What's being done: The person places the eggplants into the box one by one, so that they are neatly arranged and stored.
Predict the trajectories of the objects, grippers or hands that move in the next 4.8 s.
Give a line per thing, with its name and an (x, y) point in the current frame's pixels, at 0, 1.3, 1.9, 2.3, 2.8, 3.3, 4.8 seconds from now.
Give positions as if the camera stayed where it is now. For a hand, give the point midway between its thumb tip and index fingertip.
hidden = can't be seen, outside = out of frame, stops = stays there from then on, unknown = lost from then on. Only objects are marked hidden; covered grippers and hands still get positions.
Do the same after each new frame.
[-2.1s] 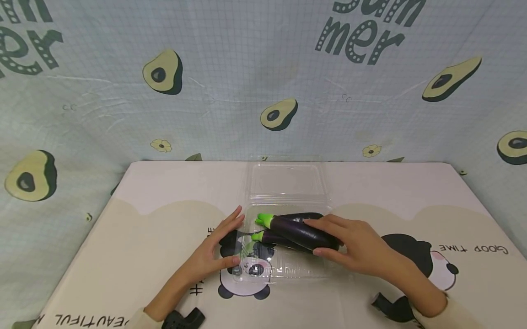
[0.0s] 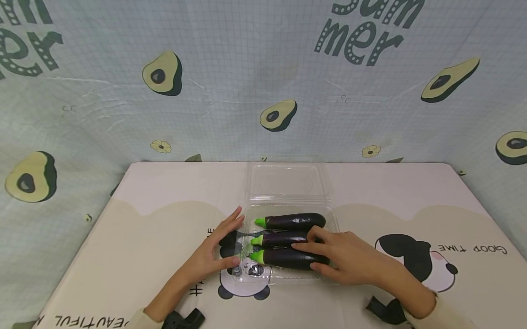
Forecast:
left hand: (239, 239) (239, 238) (239, 238) (237, 235) (229, 216) (230, 191) (244, 171)
right hand: (298, 257) (299, 256) (299, 256) (304, 240) (318, 209) (333, 188) (332, 175)

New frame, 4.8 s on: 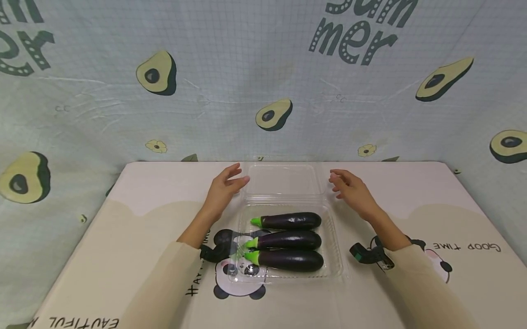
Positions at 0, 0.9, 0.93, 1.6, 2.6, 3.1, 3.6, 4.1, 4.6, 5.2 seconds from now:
clear plastic clamshell box: (284, 221) (284, 221) (284, 221) (284, 220) (284, 211) (285, 207) (285, 204) (286, 205) stops
left hand: (240, 171) (240, 177) (240, 177) (239, 175) (237, 169) (236, 165) (236, 163) (232, 165) (229, 168) (229, 173)
right hand: (328, 174) (320, 181) (320, 181) (319, 180) (323, 172) (325, 170) (328, 170) (330, 172) (333, 175) (338, 178)

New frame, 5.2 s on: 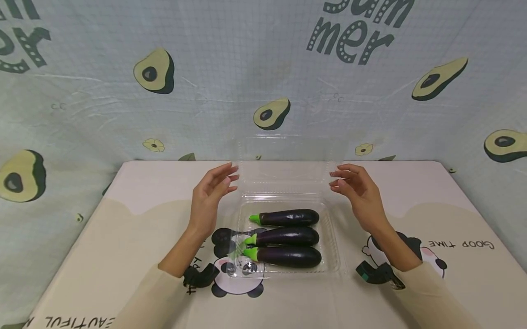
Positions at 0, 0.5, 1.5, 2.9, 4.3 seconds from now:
clear plastic clamshell box: (284, 207) (284, 210) (285, 218) (286, 230) (286, 236)
left hand: (227, 172) (226, 180) (224, 187) (220, 210) (227, 234)
right hand: (336, 176) (337, 182) (340, 192) (347, 213) (341, 233)

